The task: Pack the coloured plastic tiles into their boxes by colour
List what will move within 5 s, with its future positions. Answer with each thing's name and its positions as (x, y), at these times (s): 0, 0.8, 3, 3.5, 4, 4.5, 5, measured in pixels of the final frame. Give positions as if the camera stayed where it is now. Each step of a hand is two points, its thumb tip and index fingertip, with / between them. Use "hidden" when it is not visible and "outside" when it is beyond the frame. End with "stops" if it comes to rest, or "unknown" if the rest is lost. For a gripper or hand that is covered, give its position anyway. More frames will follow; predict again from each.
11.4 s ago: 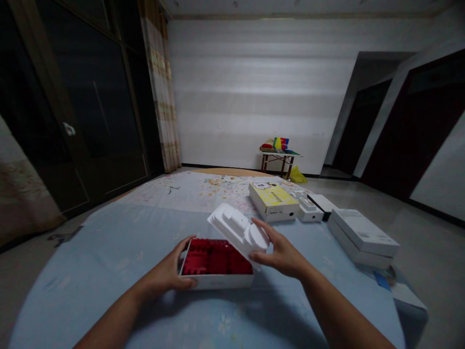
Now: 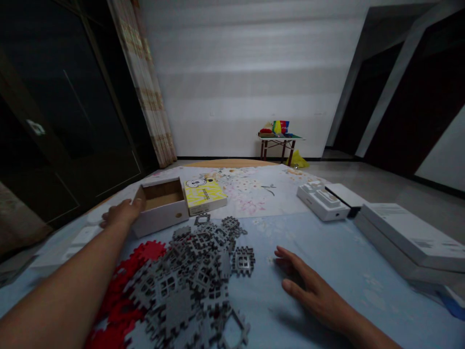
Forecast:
yellow patterned shoebox lid: (205, 193) (212, 188) (141, 204) stops
white box lid with printed text: (411, 235) (411, 235) (407, 227) (396, 225) (315, 232) (277, 239) (306, 213)
white box for green tiles: (403, 260) (403, 260) (388, 247) (383, 245) (305, 254) (274, 267) (273, 262)
right hand: (286, 283)/(279, 250) (286, 286)/(279, 252) (435, 250)/outside (413, 258)/outside (361, 291)/(376, 248) (324, 295)/(320, 234) (353, 242)/(346, 221)

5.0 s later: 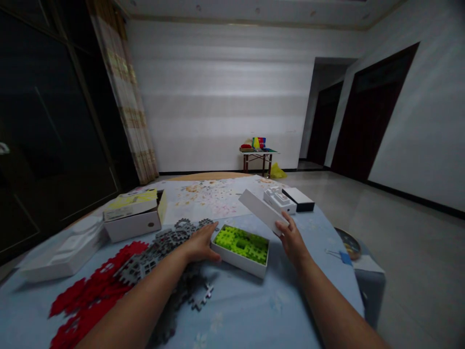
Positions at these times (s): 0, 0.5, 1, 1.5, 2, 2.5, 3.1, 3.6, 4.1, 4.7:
white box lid with printed text: (264, 211) (266, 212) (264, 216) (262, 216) (261, 216) (259, 218) (259, 217) (257, 218) (248, 219) (234, 243)
white box for green tiles: (241, 255) (249, 260) (263, 277) (132, 247) (158, 244) (137, 234) hidden hidden (210, 244) (232, 278)
bunch of lime green plastic tiles: (242, 244) (250, 252) (262, 268) (131, 239) (158, 242) (142, 265) (156, 255) stops
left hand: (217, 262)/(216, 224) (226, 263)/(229, 230) (235, 292)/(238, 244) (108, 267)/(96, 223) (140, 265)/(139, 230) (97, 277)/(131, 251) unknown
right hand: (278, 221)/(282, 211) (279, 223)/(285, 214) (276, 225)/(282, 219) (276, 225)/(281, 219) (275, 225)/(281, 219) (273, 226)/(278, 220) (273, 226)/(278, 220) (272, 226)/(276, 219) (268, 234)/(271, 210) (264, 265)/(256, 220)

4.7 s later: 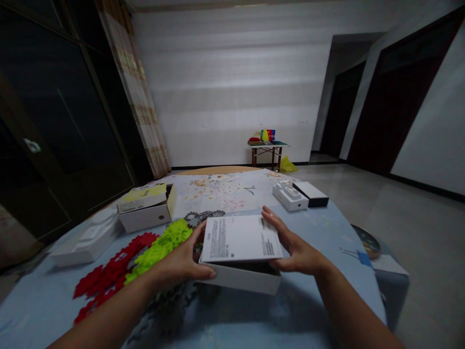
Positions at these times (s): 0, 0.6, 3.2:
white box lid with printed text: (241, 238) (237, 217) (182, 191)
white box for green tiles: (240, 273) (235, 243) (187, 203)
left hand: (212, 274)/(210, 221) (213, 241)/(202, 201) unknown
right hand: (273, 263)/(265, 216) (281, 224)/(281, 200) (284, 213)/(302, 205)

